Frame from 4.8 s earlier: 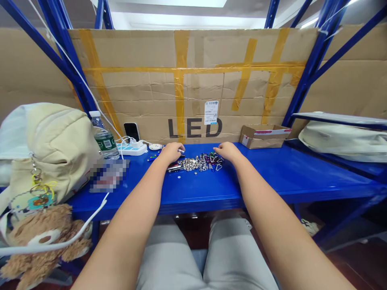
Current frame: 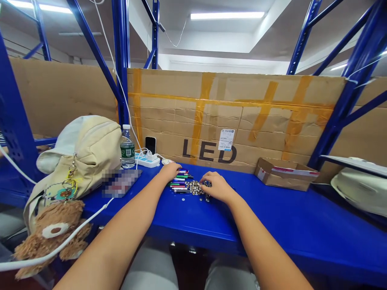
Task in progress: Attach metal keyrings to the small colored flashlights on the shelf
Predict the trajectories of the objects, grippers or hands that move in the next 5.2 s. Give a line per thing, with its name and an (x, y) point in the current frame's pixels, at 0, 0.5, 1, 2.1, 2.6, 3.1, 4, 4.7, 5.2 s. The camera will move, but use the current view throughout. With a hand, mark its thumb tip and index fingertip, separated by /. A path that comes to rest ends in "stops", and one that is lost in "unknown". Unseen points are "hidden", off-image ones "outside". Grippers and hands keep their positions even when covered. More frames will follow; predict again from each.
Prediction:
silver mini flashlight: hidden (185, 166) (194, 173) (196, 176) (196, 176) (195, 173) (192, 169) stops
left hand: (179, 171)/(182, 169) (183, 166)/(186, 162) (194, 177)/(200, 172) (196, 179)/(201, 177) (195, 179)/(201, 176) (194, 177)/(200, 175) (195, 174)/(197, 171) (191, 172)/(189, 169) (193, 173)/(191, 164)
right hand: (202, 185)/(200, 185) (202, 189)/(202, 190) (205, 173)/(204, 174) (204, 175)/(203, 177) (206, 173)/(205, 174) (205, 178)/(202, 176) (209, 175)/(207, 171) (208, 175)/(205, 175) (200, 189)/(198, 188)

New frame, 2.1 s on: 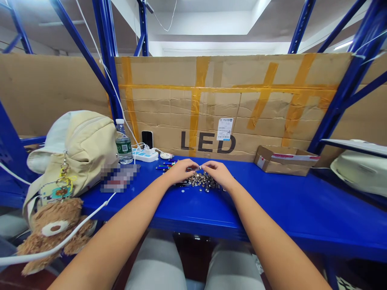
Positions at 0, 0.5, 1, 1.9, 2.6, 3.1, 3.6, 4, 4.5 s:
silver mini flashlight: (194, 168) (194, 168) (193, 165) (190, 161) (185, 160) (187, 160) (190, 162) (189, 164) (190, 166)
left hand: (194, 171)/(199, 169) (194, 171)/(199, 168) (192, 168)/(198, 167) (193, 166)/(195, 163) (189, 164)/(186, 161) (191, 165)/(189, 156) (193, 169)/(194, 160) (191, 169)/(191, 165) (193, 171)/(194, 168)
right hand: (202, 166)/(201, 168) (204, 164)/(203, 165) (203, 169)/(200, 167) (207, 166)/(205, 163) (206, 166)/(204, 166) (199, 180)/(197, 180) (197, 180)/(195, 181) (199, 180)/(196, 181) (199, 180)/(198, 181)

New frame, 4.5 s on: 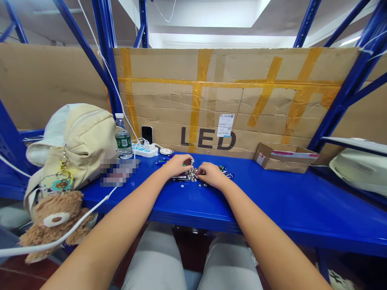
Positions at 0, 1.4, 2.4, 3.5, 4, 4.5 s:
right hand: (199, 176)/(198, 177) (199, 167)/(199, 166) (200, 165)/(200, 161) (195, 170)/(194, 170) (196, 165)/(195, 164) (209, 167)/(207, 168)

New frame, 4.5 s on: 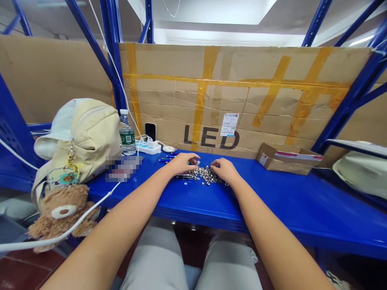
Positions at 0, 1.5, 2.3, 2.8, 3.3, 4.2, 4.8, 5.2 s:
silver mini flashlight: (195, 160) (197, 164) (198, 162) (193, 157) (193, 158) (197, 160) (201, 164) (203, 166)
silver carabiner keyring: hidden hidden hidden (229, 182) (227, 182) (224, 186) (216, 166) (209, 166)
left hand: (197, 167)/(201, 160) (201, 165)/(202, 165) (201, 163)/(204, 163) (198, 159)/(199, 158) (197, 160)/(198, 159) (203, 160)/(202, 163) (208, 166)/(206, 169) (210, 168)/(203, 171)
right hand: (212, 166)/(210, 166) (205, 164)/(205, 166) (205, 160)/(206, 167) (224, 159)/(225, 164) (228, 181)/(232, 184) (224, 185)/(228, 187) (218, 166)/(215, 165) (210, 166)/(210, 154)

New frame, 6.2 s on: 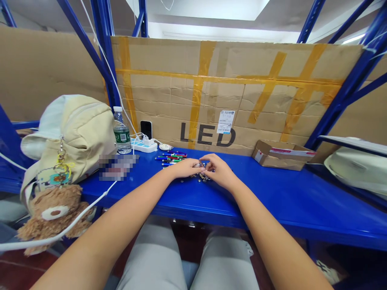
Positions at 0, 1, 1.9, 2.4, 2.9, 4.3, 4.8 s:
silver mini flashlight: (198, 165) (196, 163) (200, 161) (188, 154) (203, 153) stops
silver carabiner keyring: (203, 165) (201, 164) (205, 161) (193, 154) (196, 152) stops
green mini flashlight: hidden hidden hidden hidden (181, 162) (191, 167) (194, 162)
left hand: (205, 169)/(198, 172) (202, 160)/(199, 165) (205, 166)/(204, 162) (195, 151)/(195, 152) (183, 158)/(184, 158) (186, 167)/(191, 164) (188, 164)/(192, 162)
right hand: (203, 170)/(199, 162) (203, 168)/(206, 168) (205, 165)/(207, 167) (214, 158)/(214, 156) (211, 166)/(210, 167) (200, 181)/(198, 180) (201, 181)/(199, 181)

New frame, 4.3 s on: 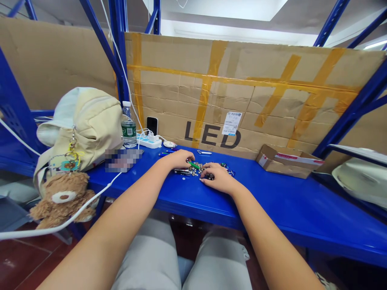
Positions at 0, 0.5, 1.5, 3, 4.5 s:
green mini flashlight: (194, 165) (197, 161) (186, 160) hidden hidden
left hand: (189, 165)/(194, 163) (191, 163)/(195, 161) (187, 164)/(187, 165) (192, 171)/(194, 172) (193, 170)/(196, 171)
right hand: (202, 180)/(200, 179) (203, 179)/(201, 179) (202, 178)/(203, 179) (204, 171)/(200, 172) (205, 173)/(204, 174)

